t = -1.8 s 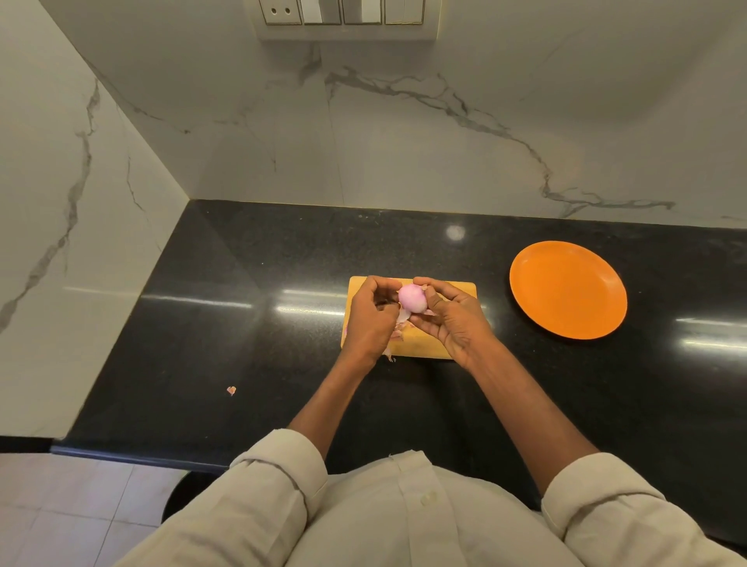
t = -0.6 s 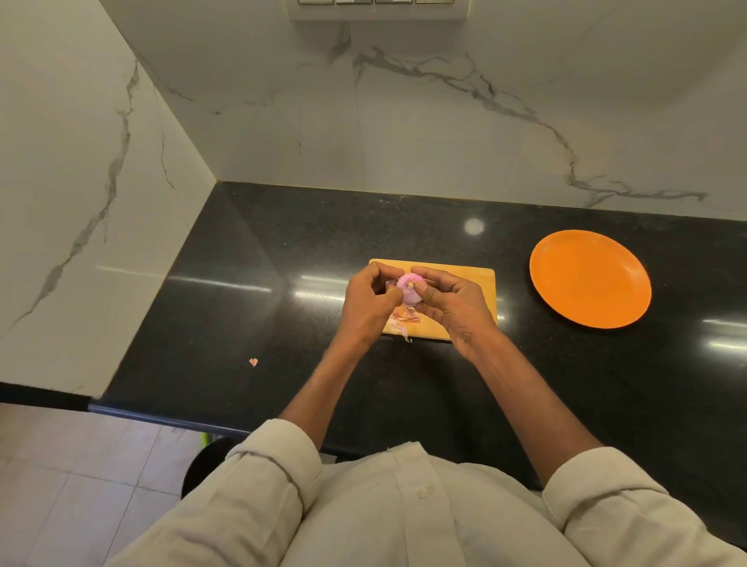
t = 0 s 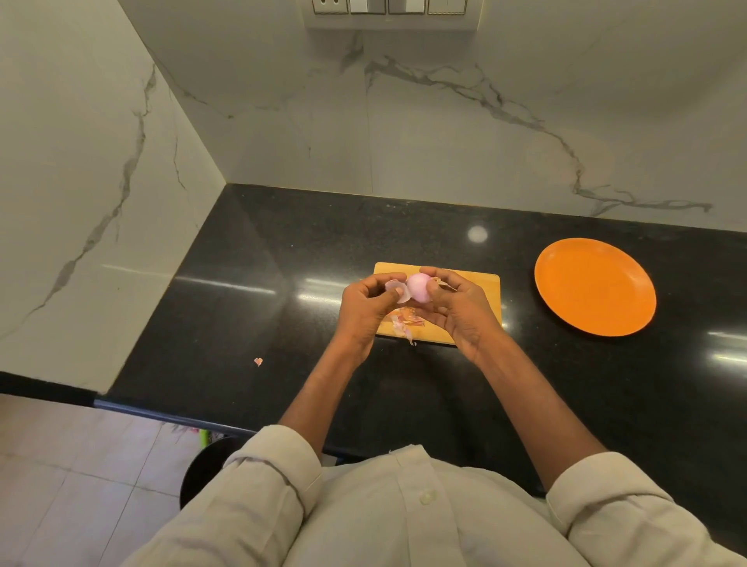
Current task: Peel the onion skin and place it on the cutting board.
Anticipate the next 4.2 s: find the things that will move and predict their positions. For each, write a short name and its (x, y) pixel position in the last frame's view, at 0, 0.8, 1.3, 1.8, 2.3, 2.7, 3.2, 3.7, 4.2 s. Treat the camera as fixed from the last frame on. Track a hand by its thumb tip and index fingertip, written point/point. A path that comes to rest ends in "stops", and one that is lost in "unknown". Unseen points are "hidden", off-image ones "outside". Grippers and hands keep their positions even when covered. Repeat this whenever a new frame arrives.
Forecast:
small pink onion: (420, 288) (427, 281) (433, 288) (438, 288) (443, 284) (441, 283) (442, 274) (436, 281) (443, 271)
left hand: (403, 290)/(402, 280) (411, 282)/(408, 283) (401, 286)/(402, 284) (430, 285)/(429, 275) (432, 276)/(434, 272) (430, 278)/(432, 275) (424, 266)/(429, 266) (426, 274)/(431, 272) (440, 271)/(433, 265)
right hand: (424, 287)/(421, 274) (436, 281)/(429, 270) (443, 285)/(431, 277) (445, 276)/(436, 273) (450, 276)/(449, 271) (450, 276)/(444, 272) (453, 271)/(451, 263) (443, 273)/(446, 267) (450, 268)/(450, 259)

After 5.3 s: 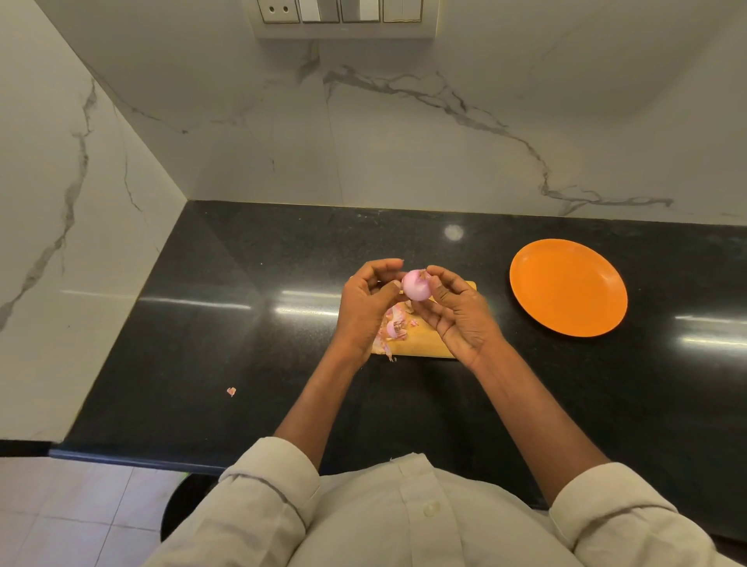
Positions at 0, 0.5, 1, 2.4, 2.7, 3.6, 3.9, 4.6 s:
small pink onion: (417, 284) (416, 288) (416, 291) (421, 301) (420, 309) (422, 298) (425, 306) (428, 298)
left hand: (398, 289)/(398, 273) (410, 293)/(403, 287) (414, 298)/(410, 286) (399, 312)/(394, 306) (411, 306)/(410, 300) (402, 297)/(404, 288) (416, 309)/(415, 304) (410, 299)/(413, 297)
right hand: (430, 283)/(426, 273) (424, 284)/(417, 275) (423, 287)/(416, 278) (431, 292)/(421, 294) (424, 297)/(419, 298) (427, 285)/(420, 288) (429, 281)/(419, 294) (432, 273)/(421, 295)

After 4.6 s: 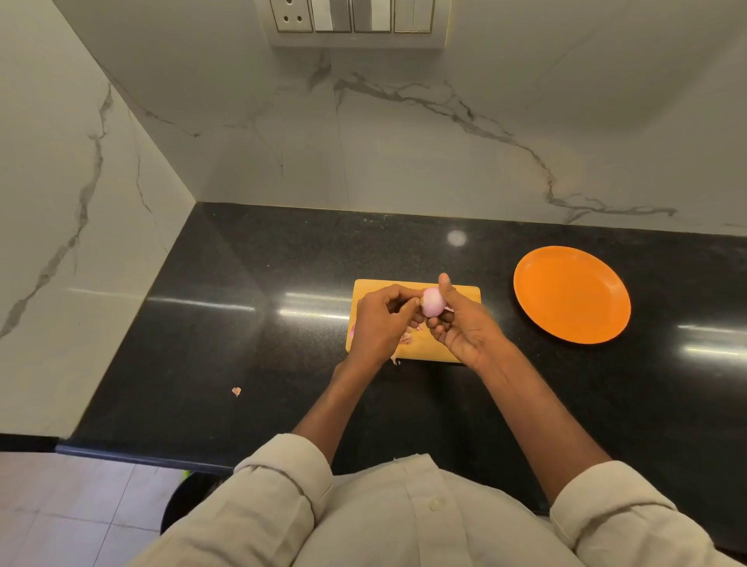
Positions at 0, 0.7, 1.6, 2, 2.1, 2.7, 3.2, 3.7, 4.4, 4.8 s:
small pink onion: (433, 303) (431, 304) (426, 308) (418, 311) (413, 308) (421, 301) (412, 305) (414, 304) (425, 298) (420, 295)
left hand: (415, 303)/(418, 301) (422, 309)/(418, 314) (414, 311)/(416, 302) (415, 314)/(402, 320) (410, 313)/(396, 319) (406, 305)/(403, 299) (394, 315)/(398, 319) (400, 312)/(409, 318) (395, 304)/(398, 295) (402, 295)/(405, 292)
right hand: (438, 278)/(426, 300) (440, 273)/(419, 304) (426, 297)/(414, 302) (412, 298)/(404, 307) (409, 297)/(398, 304) (423, 276)/(407, 301) (409, 306)/(406, 297) (410, 304)/(410, 293) (423, 308)/(423, 282) (421, 305)/(418, 279)

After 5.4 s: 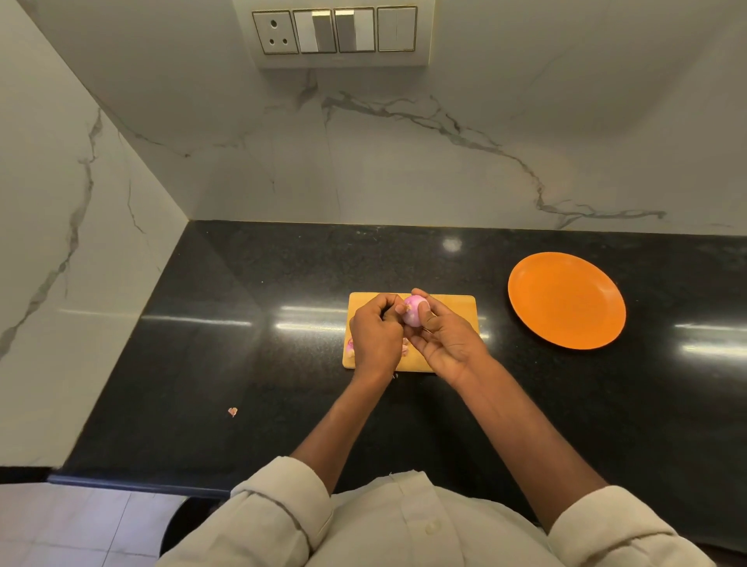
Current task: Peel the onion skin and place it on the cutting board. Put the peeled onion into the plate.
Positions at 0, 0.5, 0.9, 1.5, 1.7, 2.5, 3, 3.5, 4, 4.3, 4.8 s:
small pink onion: (414, 310) (415, 311) (419, 309) (421, 323) (419, 320) (432, 323) (516, 307) (550, 298) stops
pile of onion peels: (404, 347) (404, 347) (404, 347) (404, 347) (404, 347) (404, 347) (404, 347) (404, 347) (404, 347) (404, 347) (383, 347)
left hand: (393, 310)/(407, 316) (394, 314)/(410, 319) (375, 306)/(390, 317) (415, 322)/(410, 313) (408, 315)/(408, 315) (397, 338)/(388, 315) (418, 331)/(407, 308) (526, 332)/(522, 304) (467, 324)/(475, 312) (391, 347)/(380, 326) (388, 377)/(360, 320)
right hand: (416, 308)/(410, 294) (417, 308)/(410, 299) (424, 300)/(414, 305) (426, 315)/(420, 317) (426, 312)/(419, 311) (436, 321)/(439, 311) (508, 304)/(527, 298) (544, 292)/(560, 289) (556, 302)/(579, 291) (447, 336)/(443, 323) (391, 368)/(406, 320)

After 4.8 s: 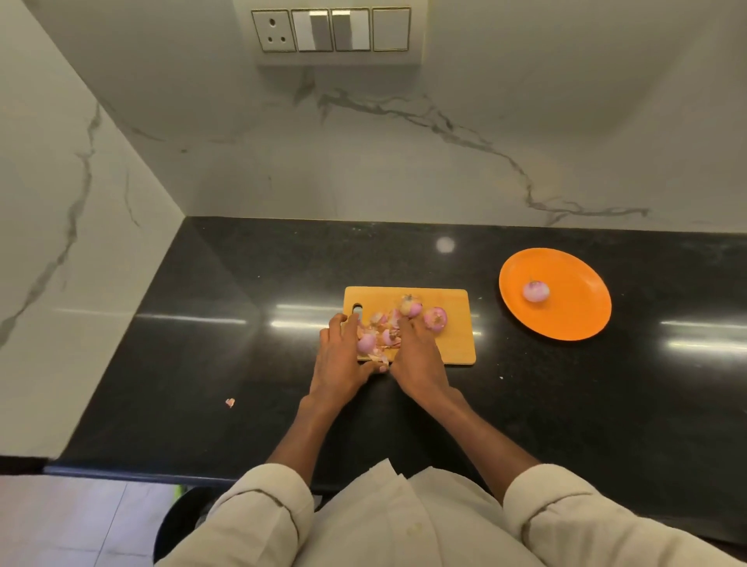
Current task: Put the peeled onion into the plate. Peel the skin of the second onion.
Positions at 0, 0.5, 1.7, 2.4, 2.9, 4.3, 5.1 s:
small onion with pink-tan skin: (434, 319) (434, 319) (430, 317) (429, 311) (416, 300) (418, 281) (418, 282)
pile of onion peels: (378, 338) (369, 331) (348, 364) (332, 355) stops
left hand: (383, 368)/(355, 312) (381, 352)/(368, 304) (377, 341)/(361, 311) (428, 310)/(425, 296) (415, 298)/(413, 287) (417, 285)/(413, 267) (420, 286)/(416, 266)
right hand: (386, 358)/(400, 312) (388, 356)/(384, 311) (420, 324)/(421, 301) (422, 318)/(430, 293) (425, 297)/(426, 284) (428, 287)/(429, 270) (426, 292)/(433, 257)

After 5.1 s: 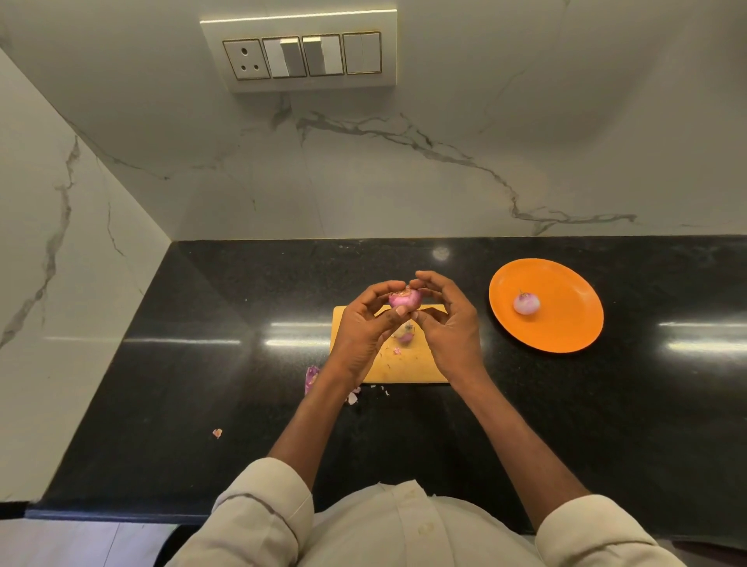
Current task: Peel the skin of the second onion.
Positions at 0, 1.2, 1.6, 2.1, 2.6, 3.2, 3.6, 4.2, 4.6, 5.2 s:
small onion with pink-tan skin: (405, 300) (413, 304) (421, 297) (418, 300) (415, 298) (416, 297) (411, 297) (416, 293) (408, 301) (401, 306)
left hand: (404, 307)/(400, 286) (404, 305)/(406, 296) (412, 297)/(412, 288) (409, 303)/(403, 296) (410, 301)/(402, 295) (404, 301)/(405, 283) (385, 301)/(398, 292) (401, 299)/(401, 292) (410, 305)/(400, 300) (394, 307)/(392, 307)
right hand: (411, 313)/(417, 277) (418, 303)/(414, 288) (426, 299)/(426, 280) (416, 307)/(420, 281) (414, 306)/(417, 280) (420, 304)/(421, 281) (414, 304)/(415, 280) (415, 300)/(421, 277) (410, 307)/(410, 282) (404, 314)/(403, 289)

